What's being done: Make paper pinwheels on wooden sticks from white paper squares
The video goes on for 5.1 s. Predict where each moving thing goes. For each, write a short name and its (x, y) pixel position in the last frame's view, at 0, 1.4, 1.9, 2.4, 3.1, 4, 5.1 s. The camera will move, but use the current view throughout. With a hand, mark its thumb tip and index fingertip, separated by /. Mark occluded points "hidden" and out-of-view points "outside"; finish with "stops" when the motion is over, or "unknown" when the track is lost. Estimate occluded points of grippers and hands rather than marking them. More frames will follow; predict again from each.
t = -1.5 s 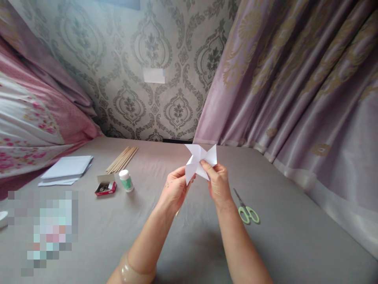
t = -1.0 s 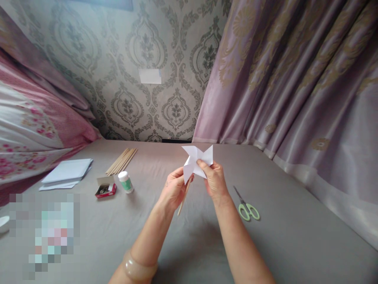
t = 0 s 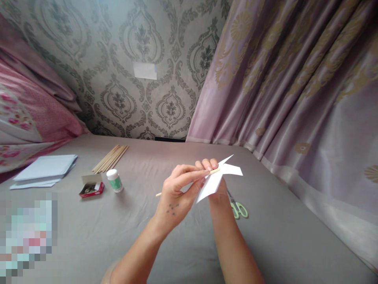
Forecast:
white paper pinwheel: (218, 175) (218, 175) (216, 174) (217, 174) (216, 172) (204, 162) (185, 167)
wooden stick: (188, 182) (193, 178) (193, 178) (183, 186) (180, 188) (184, 178) (181, 189)
left hand: (204, 182)/(213, 175) (205, 179)/(209, 173) (204, 180)/(208, 172) (203, 181)/(213, 174) (200, 181)/(211, 173) (194, 176)/(202, 170) (187, 173)/(189, 171)
right hand: (215, 166)/(213, 173) (214, 170)/(213, 174) (215, 168)/(212, 172) (213, 170)/(214, 170) (209, 168)/(211, 171) (203, 164)/(203, 162) (187, 170)/(186, 169)

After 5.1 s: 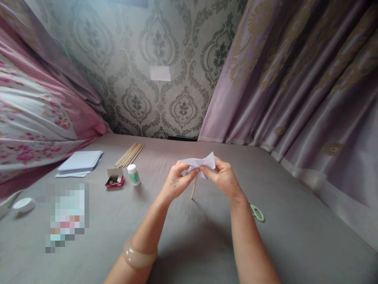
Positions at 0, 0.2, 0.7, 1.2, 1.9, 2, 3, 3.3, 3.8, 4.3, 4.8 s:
white paper pinwheel: (198, 164) (199, 164) (202, 166) (205, 163) (201, 158) (197, 154) (196, 154) (198, 154) (196, 153) (195, 152) (189, 149)
wooden stick: (194, 185) (195, 185) (197, 186) (197, 187) (195, 179) (192, 176) (192, 176) (193, 177) (192, 176) (191, 177) (191, 172)
left hand: (200, 170)/(202, 168) (201, 169)/(203, 168) (202, 171)/(204, 170) (204, 183)/(201, 177) (196, 195)/(197, 194) (195, 193)/(195, 192) (193, 192)/(194, 191) (193, 193)/(194, 191) (193, 192)/(194, 190) (193, 192)/(195, 191) (200, 191)/(199, 195)
right hand: (200, 167)/(199, 166) (201, 167)/(200, 167) (204, 168)/(203, 170) (207, 164)/(205, 162) (217, 157)/(209, 155) (210, 160)/(205, 156) (209, 192)/(200, 194) (219, 164)/(218, 147) (210, 184)/(204, 184) (201, 210)/(191, 216) (191, 182)/(190, 183)

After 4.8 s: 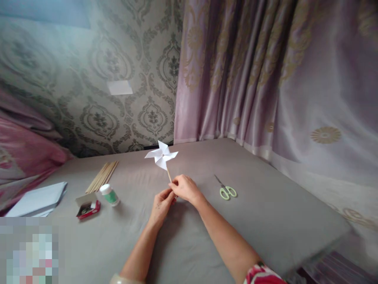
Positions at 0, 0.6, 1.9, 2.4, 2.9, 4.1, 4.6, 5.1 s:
white paper pinwheel: (162, 155) (163, 157) hidden hidden (226, 147) hidden (226, 145) (226, 147)
wooden stick: (169, 175) (178, 175) hidden hidden (234, 152) hidden (237, 155) (236, 157)
left hand: (179, 189)/(180, 194) (183, 193)/(182, 191) (172, 195)/(170, 190) (171, 195)/(170, 190) (171, 195)/(169, 190) (172, 194)/(170, 189) (173, 194)/(171, 188) (171, 195)/(173, 190)
right hand: (170, 184)/(171, 186) (182, 184)/(181, 183) unknown

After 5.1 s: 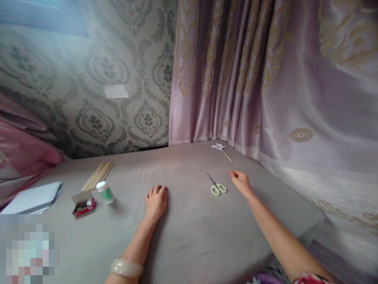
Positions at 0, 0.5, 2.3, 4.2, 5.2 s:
white paper square: hidden hidden (44, 198) outside (118, 179)
left hand: (164, 192)/(167, 188) (163, 202)/(168, 199) (47, 207)/(42, 207) outside (109, 188)/(104, 182)
right hand: (231, 174)/(228, 174) (199, 193)/(198, 193) (177, 205)/(179, 206) stops

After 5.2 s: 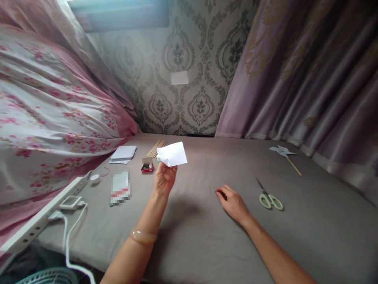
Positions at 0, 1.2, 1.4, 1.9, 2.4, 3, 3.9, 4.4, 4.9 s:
white paper square: (172, 154) (214, 172) (214, 174) (216, 172) (217, 174) (207, 161) (203, 159) stops
green-handled scissors: (268, 196) (268, 196) (268, 196) (268, 196) (268, 196) (268, 195) (256, 179) (223, 192) (220, 196)
left hand: (165, 159)/(163, 153) (212, 174)/(212, 172) (217, 180)/(215, 177) (219, 179)/(216, 179) (221, 181)/(217, 178) (212, 168)/(207, 166) stops
right hand: (218, 192)/(215, 194) (220, 178)/(222, 185) (224, 177)/(224, 183) (218, 179)/(217, 183) (219, 179)/(218, 184) (269, 200)/(276, 209) (246, 182)/(253, 190) (218, 191)/(223, 204) (212, 196)/(223, 207)

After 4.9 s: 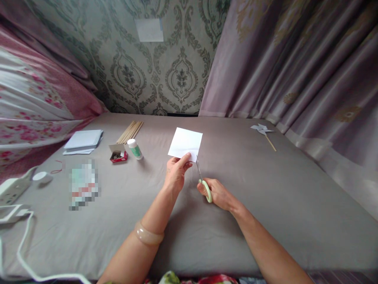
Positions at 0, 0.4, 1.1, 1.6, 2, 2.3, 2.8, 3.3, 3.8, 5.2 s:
white paper square: (185, 144) (187, 146) (188, 146) (188, 146) (189, 145) (189, 145) (189, 146) (192, 147) (195, 149) (195, 148)
left hand: (193, 153)/(188, 154) (194, 154)/(189, 155) (194, 155)/(191, 155) (195, 155)/(192, 155) (195, 155)/(192, 155) (195, 155)/(192, 156) (196, 156)/(192, 156) (198, 157)/(195, 155) (203, 160)/(200, 158) (202, 160)/(198, 157)

